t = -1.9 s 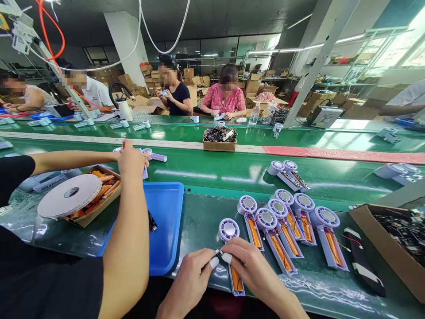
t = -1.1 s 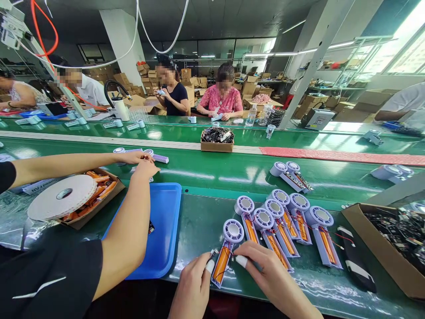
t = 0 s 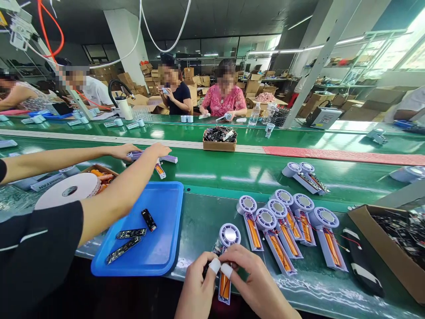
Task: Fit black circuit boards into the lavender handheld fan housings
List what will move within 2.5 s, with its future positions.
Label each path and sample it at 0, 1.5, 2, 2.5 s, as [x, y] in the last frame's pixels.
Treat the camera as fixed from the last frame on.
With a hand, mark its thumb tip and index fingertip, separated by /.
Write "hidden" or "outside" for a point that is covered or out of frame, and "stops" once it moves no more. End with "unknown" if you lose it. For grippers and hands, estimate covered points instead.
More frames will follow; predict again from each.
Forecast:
right hand: [225, 265]/[218, 266] [215, 246]/[214, 240] unknown

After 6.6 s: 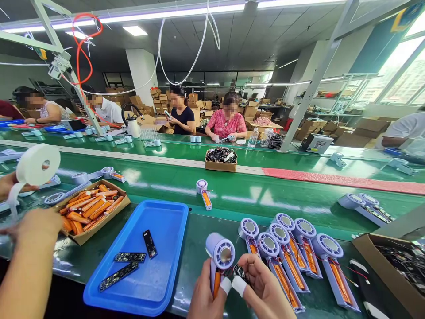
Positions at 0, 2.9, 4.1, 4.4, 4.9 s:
lavender handheld fan housing: [218, 267] [215, 260] [216, 254] stops
black circuit board: [242, 275] [219, 273] [218, 267] stops
lavender handheld fan housing: [204, 193] [204, 193] [227, 220] [237, 259] [251, 268]
black circuit board: [149, 244] [149, 244] [149, 244] [148, 246] [163, 239]
left hand: [228, 276]/[218, 258] [214, 264]/[217, 262] [193, 267]/[195, 253] [138, 256]/[154, 241] [168, 241]/[170, 234]
right hand: [237, 283]/[238, 266] [230, 291]/[222, 261] [225, 227]/[226, 233] [242, 282]/[231, 270] [256, 278]/[249, 269]

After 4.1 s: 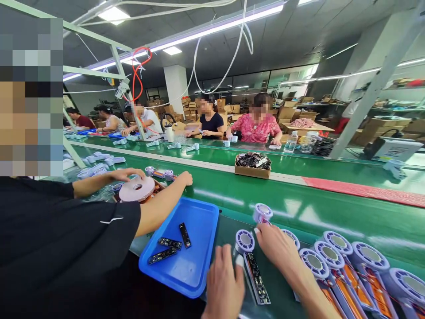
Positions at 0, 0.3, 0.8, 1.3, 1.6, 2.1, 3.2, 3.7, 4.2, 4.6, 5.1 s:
lavender handheld fan housing: [264, 221] [273, 263] [284, 275] [284, 273] [282, 282] [277, 286] stops
black circuit board: [185, 235] [184, 234] [199, 229] [256, 292] [256, 297] [258, 292] [251, 287] [254, 301] [259, 297] [257, 291] [247, 291]
left hand: [226, 260]/[228, 249] [178, 240]/[190, 230] [206, 230]/[206, 226] [264, 283]/[262, 288] [263, 295]/[258, 290] [277, 294]/[274, 298] [260, 283]/[261, 283] [253, 300]/[263, 305] [252, 296]/[266, 304] [255, 293]/[265, 295] [243, 296]/[250, 276]
right hand: [259, 231]/[260, 237] [278, 291]/[265, 277] [297, 289]/[288, 278] [293, 284]/[286, 284] [295, 302]/[283, 296] [293, 311]/[271, 285] [284, 300]/[267, 290] [281, 302]/[271, 304] [279, 294]/[264, 290] [280, 293]/[267, 282] [303, 304]/[285, 289]

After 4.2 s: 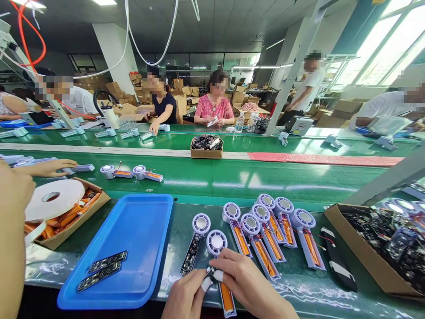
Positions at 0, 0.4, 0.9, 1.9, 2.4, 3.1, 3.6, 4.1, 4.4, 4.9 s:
black circuit board: [209, 277] [208, 272] [199, 275] [202, 271] [205, 272] [204, 282] [203, 281] [201, 277] [201, 275] [205, 276]
left hand: [201, 282]/[213, 284] [204, 278]/[213, 274] [193, 286]/[201, 262] [209, 267]/[215, 269] [208, 272]/[210, 271] [206, 282]/[212, 265] [204, 280]/[211, 262] [196, 289]/[209, 259] [190, 294]/[212, 263] [201, 284]/[208, 266]
right hand: [223, 270]/[210, 273] [223, 270]/[213, 264] [241, 270]/[228, 262] [223, 274]/[208, 259] [222, 271]/[211, 271] [221, 266]/[212, 266] [224, 264]/[216, 260] [238, 277]/[219, 274] [228, 267]/[219, 270] [221, 267]/[215, 270]

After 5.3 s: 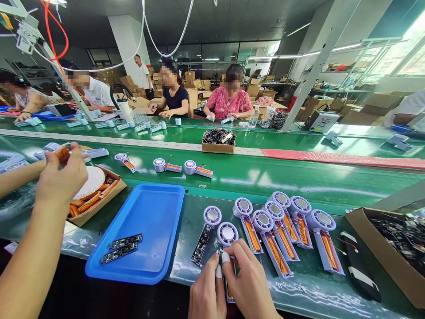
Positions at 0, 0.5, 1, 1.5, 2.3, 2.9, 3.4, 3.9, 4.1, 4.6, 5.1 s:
black circuit board: [220, 265] [211, 267] [213, 265] [251, 283] [250, 263] [237, 282] [241, 297] [241, 283] [241, 283] [238, 271] [235, 270]
left hand: [214, 273]/[220, 256] [215, 268]/[224, 257] [219, 267]/[225, 256] [233, 271]/[234, 261] [218, 256]/[214, 245] [217, 260]/[212, 244] [221, 261]/[219, 245] [219, 257]/[223, 245] [225, 266]/[218, 248] [219, 262]/[216, 246] [219, 261]/[218, 246]
right hand: [228, 257]/[225, 263] [228, 255]/[221, 250] [234, 245]/[227, 257] [234, 255]/[232, 263] [242, 261]/[238, 246] [243, 289]/[233, 287] [239, 299]/[236, 303] [241, 267]/[230, 269] [240, 263]/[231, 267] [240, 281]/[234, 259] unknown

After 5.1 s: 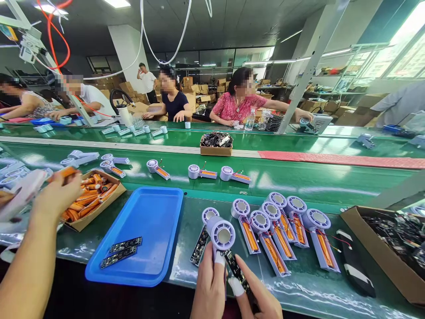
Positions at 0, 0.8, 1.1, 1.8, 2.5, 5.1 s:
lavender handheld fan housing: [204, 233] [204, 233] [204, 233] [204, 233] [204, 233] [260, 178]
lavender handheld fan housing: [220, 253] [225, 250] [236, 243] [227, 240] [227, 240] [262, 183]
black circuit board: [233, 270] [229, 269] [241, 259] [231, 251] [231, 251] hidden
left hand: [218, 261]/[217, 247] [221, 254]/[218, 245] [221, 252]/[224, 244] [196, 263]/[199, 244] [196, 262]/[200, 240] [192, 223]/[188, 214]

